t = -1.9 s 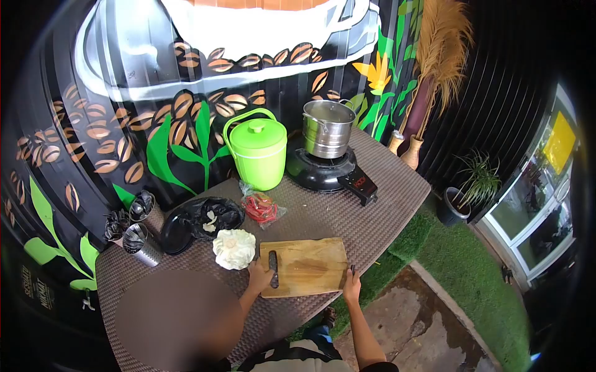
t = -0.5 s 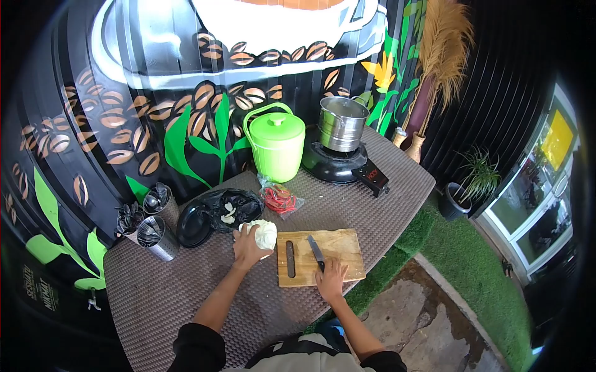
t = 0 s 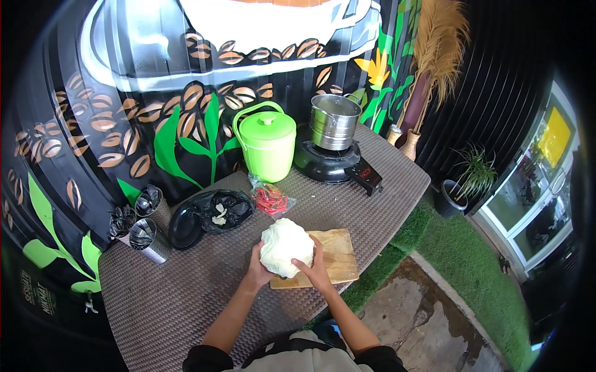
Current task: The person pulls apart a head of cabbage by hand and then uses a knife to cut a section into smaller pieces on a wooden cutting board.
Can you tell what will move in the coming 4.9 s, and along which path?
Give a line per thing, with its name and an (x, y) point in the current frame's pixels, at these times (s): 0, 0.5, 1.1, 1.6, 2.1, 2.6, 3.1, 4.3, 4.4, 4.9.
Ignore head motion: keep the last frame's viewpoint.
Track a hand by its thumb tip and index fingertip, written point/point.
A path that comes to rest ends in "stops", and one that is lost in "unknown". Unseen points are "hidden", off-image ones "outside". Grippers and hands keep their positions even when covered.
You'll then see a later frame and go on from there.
pale cabbage head: (286, 247) (298, 256) (297, 256) (301, 255) (306, 254) (307, 260) (307, 259) (314, 268) (313, 267) (311, 264)
left hand: (260, 241)/(280, 236) (287, 246)/(298, 246) (293, 242)/(298, 252) (315, 271)/(302, 250) (321, 277)/(301, 248) (312, 252)/(296, 235) (313, 249)/(307, 236) (320, 264)/(321, 249) (317, 263)/(316, 249) (312, 257)/(313, 246)
right hand: (292, 261)/(309, 237) (304, 280)/(318, 247) (304, 262)/(306, 252) (307, 255)/(311, 250) (318, 258)/(322, 256) (323, 262)/(328, 260) (328, 253)/(336, 250) (323, 268)/(329, 256) (324, 265)/(330, 254) (325, 266)/(327, 250)

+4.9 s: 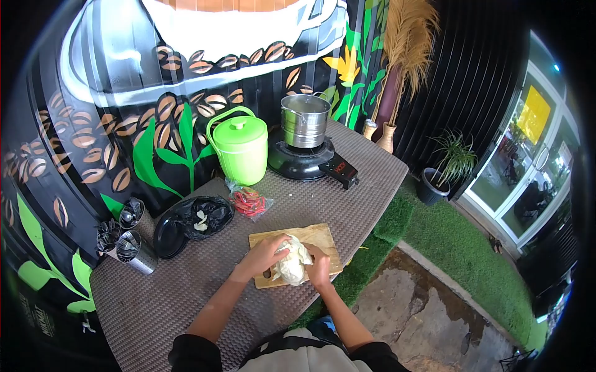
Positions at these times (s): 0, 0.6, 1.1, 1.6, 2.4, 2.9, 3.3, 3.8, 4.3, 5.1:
pale cabbage head: (292, 259) (293, 261) (286, 259) (284, 261) (279, 257) (269, 258) (265, 260) (269, 252) (267, 258) (269, 260)
left hand: (290, 251)/(290, 240) (288, 246)/(290, 242) (287, 255)/(284, 236) (279, 265)/(280, 242) (278, 262)/(274, 233) (261, 242)/(260, 236) (254, 249)/(254, 239) (266, 245)/(265, 229) (266, 250)/(264, 239) (266, 249)/(267, 242)
right hand: (305, 259)/(305, 244) (308, 256)/(308, 245) (298, 259)/(300, 240) (295, 253)/(299, 238) (289, 246)/(297, 224) (270, 259)/(291, 247) (273, 256)/(287, 241) (288, 251)/(286, 234) (279, 251)/(279, 237) (286, 255)/(282, 239)

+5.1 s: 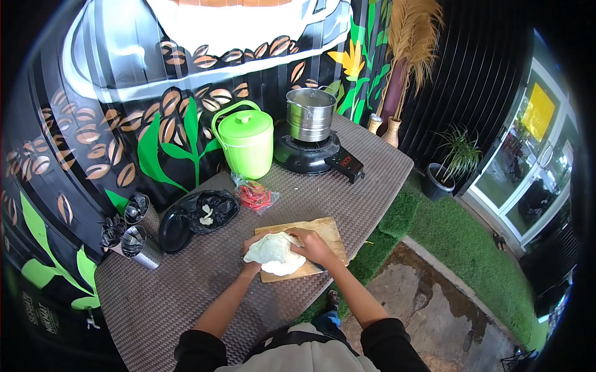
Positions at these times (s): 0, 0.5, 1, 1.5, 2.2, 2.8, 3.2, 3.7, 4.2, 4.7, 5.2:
pale cabbage head: (276, 254) (276, 254) (273, 255) (287, 256) (286, 252) (293, 255) (287, 255) (296, 258) (295, 254) (297, 267) (280, 246)
pale cabbage leaf: hidden hidden hidden hidden (310, 259) (305, 264) (296, 267) (312, 266) (317, 254) (314, 235) (316, 230)
left hand: (272, 243)/(273, 235) (273, 239)/(275, 234) (270, 241)/(278, 232) (293, 254)/(287, 214) (284, 252)/(291, 235) (292, 242)/(293, 240) (284, 237)/(285, 227) (300, 252)/(290, 226) (300, 250)/(291, 223) (293, 264)/(293, 257) (273, 246)/(271, 236)
right hand: (292, 248)/(289, 233) (290, 241)/(288, 231) (294, 241)/(289, 229) (298, 241)/(289, 229) (313, 248)/(309, 236) (310, 258)/(309, 239) (299, 252)/(298, 237) (309, 251)/(304, 243) (322, 233)/(307, 236) (317, 238)/(312, 232) (317, 232)/(310, 228)

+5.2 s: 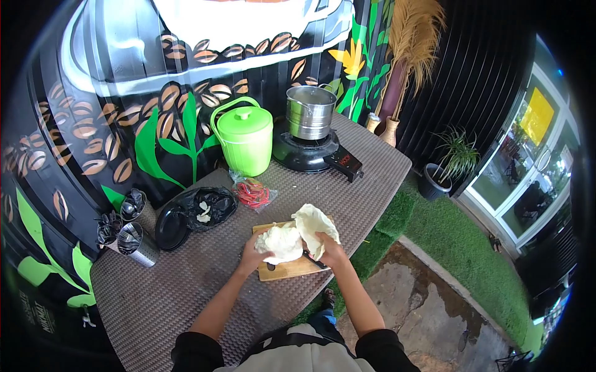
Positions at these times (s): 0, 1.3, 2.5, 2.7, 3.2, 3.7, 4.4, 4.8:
pale cabbage head: (278, 245) (229, 236) stops
black-handled knife: (309, 257) hidden (316, 229) (311, 227) (304, 221) (303, 221) (311, 249) (319, 263)
pale cabbage leaf: (315, 229) (297, 235) (295, 228) (296, 228) (292, 228) (288, 228) (287, 239) (287, 241)
left hand: (273, 244)/(270, 234) (291, 237)/(280, 229) (288, 234)/(287, 234) (287, 235)/(287, 234) (285, 236)/(283, 235) stops
right hand: (317, 231)/(309, 226) (305, 238)/(298, 237) (307, 245)/(314, 245) (304, 243)/(309, 245) (301, 243)/(304, 246) (302, 245)/(303, 246) (316, 271)/(318, 272) (317, 274)/(325, 275)

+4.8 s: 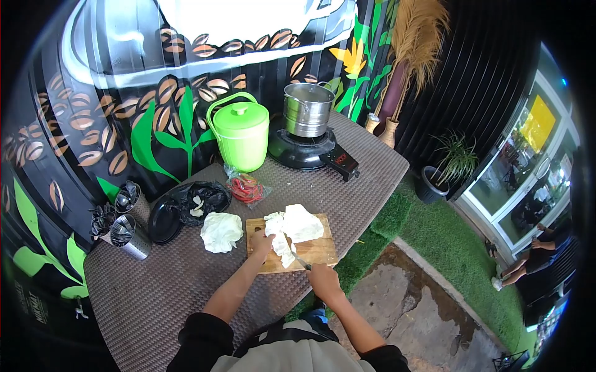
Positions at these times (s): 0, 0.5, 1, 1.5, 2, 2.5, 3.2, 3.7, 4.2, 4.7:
black-handled knife: (303, 262) (307, 271) (299, 236) (286, 223) (289, 224) (298, 230) (292, 228) (278, 231) (296, 223) (295, 217)
pale cabbage leaf: (278, 238) (266, 225) (268, 238) (263, 249) (260, 254) (257, 238) (263, 254) (255, 250) (255, 243) (261, 248)
broad cabbage leaf half: (303, 223) (303, 223) (303, 223) (303, 223) (303, 223) (303, 223) (303, 223) (283, 221) (284, 224) (270, 213)
left hand: (275, 235)/(274, 234) (263, 227)/(261, 225) (267, 240)/(266, 237) (262, 247)/(261, 247) (260, 250)/(258, 253) (258, 235)/(259, 237) (263, 252)/(261, 251) (256, 248)/(255, 252) (258, 238)/(259, 240) (256, 238)/(259, 232)
right hand: (307, 273)/(316, 274) (312, 282)/(320, 282) (298, 246)/(306, 245) (293, 237)/(296, 230) (294, 240)/(297, 231) (290, 246)/(300, 243) (283, 235)/(288, 228) (281, 241)/(284, 235) (290, 228)/(295, 225) (284, 225)/(287, 225)

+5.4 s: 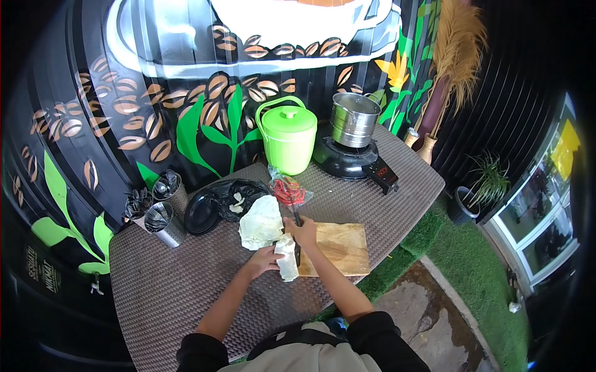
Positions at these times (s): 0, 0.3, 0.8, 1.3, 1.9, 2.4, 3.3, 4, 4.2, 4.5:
black-handled knife: (295, 213) (316, 234) (352, 233) (354, 246) (331, 256) (329, 251) (343, 265) (358, 251) (353, 251) (353, 249)
pale cabbage leaf: (287, 258) (303, 246) (326, 241) (334, 250) (333, 246) (331, 243) (316, 249) (305, 244) stops
left hand: (283, 255)/(285, 249) (300, 249)/(298, 236) (314, 245)/(316, 240) (321, 256)/(326, 251) (325, 255)/(325, 248) (324, 254)/(324, 246) (321, 248)/(320, 244) (341, 251)/(339, 242) (343, 249)/(335, 245) (343, 245)/(343, 243)
right hand: (285, 221)/(290, 224) (311, 247)/(318, 251) (343, 244)/(350, 240) (350, 253)/(354, 253) (335, 268)/(336, 274) (331, 257)/(332, 266) (349, 274)/(351, 286) (360, 261)/(363, 262) stops

